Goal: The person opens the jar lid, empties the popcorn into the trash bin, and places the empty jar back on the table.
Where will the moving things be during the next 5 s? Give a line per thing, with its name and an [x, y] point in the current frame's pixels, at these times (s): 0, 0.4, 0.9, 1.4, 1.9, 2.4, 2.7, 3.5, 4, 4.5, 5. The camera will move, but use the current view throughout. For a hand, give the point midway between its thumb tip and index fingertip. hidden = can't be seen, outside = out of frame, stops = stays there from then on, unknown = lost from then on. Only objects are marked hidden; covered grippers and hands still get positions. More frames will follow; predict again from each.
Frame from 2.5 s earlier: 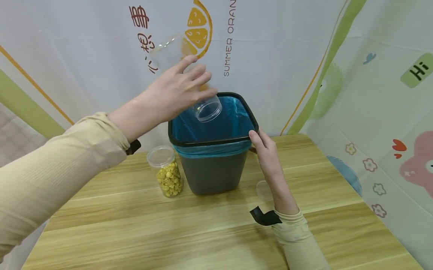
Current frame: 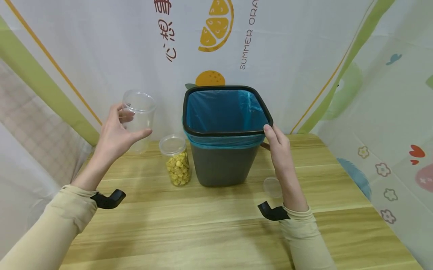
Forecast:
tall empty clear plastic jar: [138, 120] [139, 129] [144, 140] [146, 147] [149, 151] stops
left hand: [135, 117] [136, 126] [140, 135] [143, 144] [146, 147] [144, 148] [143, 149] [136, 149] [131, 155] [137, 162] [151, 168]

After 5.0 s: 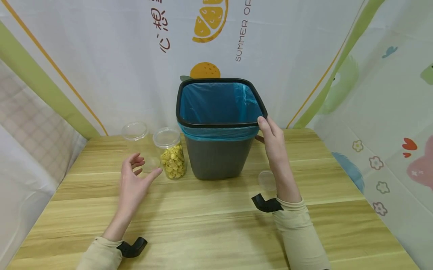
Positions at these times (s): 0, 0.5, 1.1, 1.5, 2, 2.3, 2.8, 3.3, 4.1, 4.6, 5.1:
clear plastic popcorn jar: [171, 156] [171, 156] [171, 156] [170, 155] [169, 156] [165, 157] [163, 158] [170, 156] [196, 153] [207, 155] [207, 156]
clear round screw lid: [166, 137] [166, 137] [167, 137] [167, 138] [166, 139] [161, 140] [161, 141] [171, 142] [203, 139] [218, 141] [222, 143]
left hand: [145, 161] [159, 159] [166, 153] [169, 152] [168, 154] [163, 155] [161, 156] [170, 157] [196, 154] [206, 155] [207, 156]
right hand: [256, 113] [256, 113] [256, 112] [256, 113] [257, 113] [257, 113] [258, 114] [265, 113] [277, 112] [275, 114] [255, 124]

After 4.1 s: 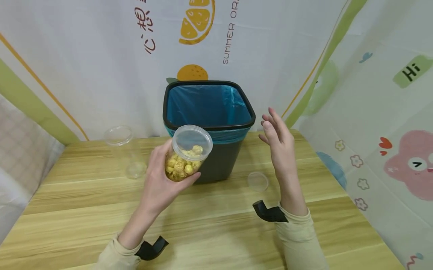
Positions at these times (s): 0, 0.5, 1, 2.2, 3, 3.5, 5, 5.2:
clear plastic popcorn jar: [185, 157] [196, 158] [197, 159] [187, 164] [186, 164] [184, 164] stops
clear round screw lid: [192, 143] [207, 144] [212, 146] [219, 152] [218, 154] [217, 154] [215, 156] [215, 158]
left hand: [185, 158] [195, 159] [196, 160] [194, 163] [194, 164] [192, 164] stops
right hand: [265, 115] [264, 116] [244, 127] [212, 150] [213, 153] [212, 155] [211, 156] [211, 159]

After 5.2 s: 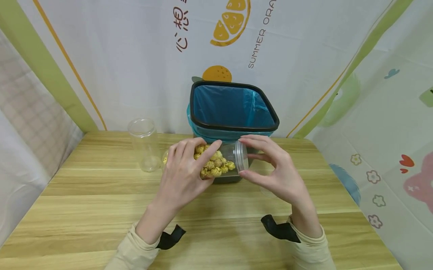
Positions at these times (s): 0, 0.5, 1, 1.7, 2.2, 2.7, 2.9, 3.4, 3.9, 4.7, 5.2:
clear round screw lid: [242, 157] [242, 158] [241, 155] [242, 158] [241, 157] [245, 158] [248, 158] [257, 159] [258, 169] [248, 194] [246, 201]
right hand: [238, 158] [243, 146] [237, 154] [240, 147] [236, 156] [238, 161] [241, 160] [253, 160] [254, 169] [239, 193] [238, 200]

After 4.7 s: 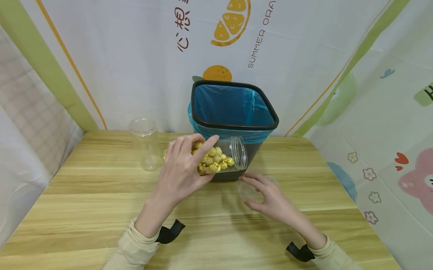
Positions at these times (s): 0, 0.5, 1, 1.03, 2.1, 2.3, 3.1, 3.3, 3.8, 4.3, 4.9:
clear plastic popcorn jar: [208, 157] [208, 157] [207, 156] [207, 156] [207, 155] [207, 155] [201, 147] [197, 145] [190, 141] [182, 133] [175, 118]
clear round screw lid: [248, 191] [246, 198] [246, 200] [246, 200] [246, 203] stops
left hand: [213, 156] [213, 156] [213, 155] [213, 155] [211, 155] [211, 155] [201, 146] [197, 143] [192, 138] [184, 131] [177, 115]
right hand: [239, 190] [238, 198] [238, 202] [238, 203] [242, 191] [247, 183] [274, 147] [275, 143] [278, 131] [276, 119] [267, 117]

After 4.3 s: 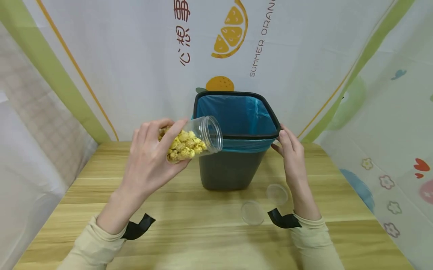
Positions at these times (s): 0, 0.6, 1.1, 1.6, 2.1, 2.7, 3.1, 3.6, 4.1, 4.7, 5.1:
clear plastic popcorn jar: [181, 143] [175, 128] [175, 113] [180, 101] [180, 97] [183, 90] [187, 87] [190, 84] [193, 81] [197, 80] [203, 78]
left hand: [184, 140] [177, 125] [178, 109] [185, 98] [187, 95] [192, 93] [194, 89] [198, 86] [202, 83] [206, 85] [210, 87]
right hand: [277, 126] [268, 124] stops

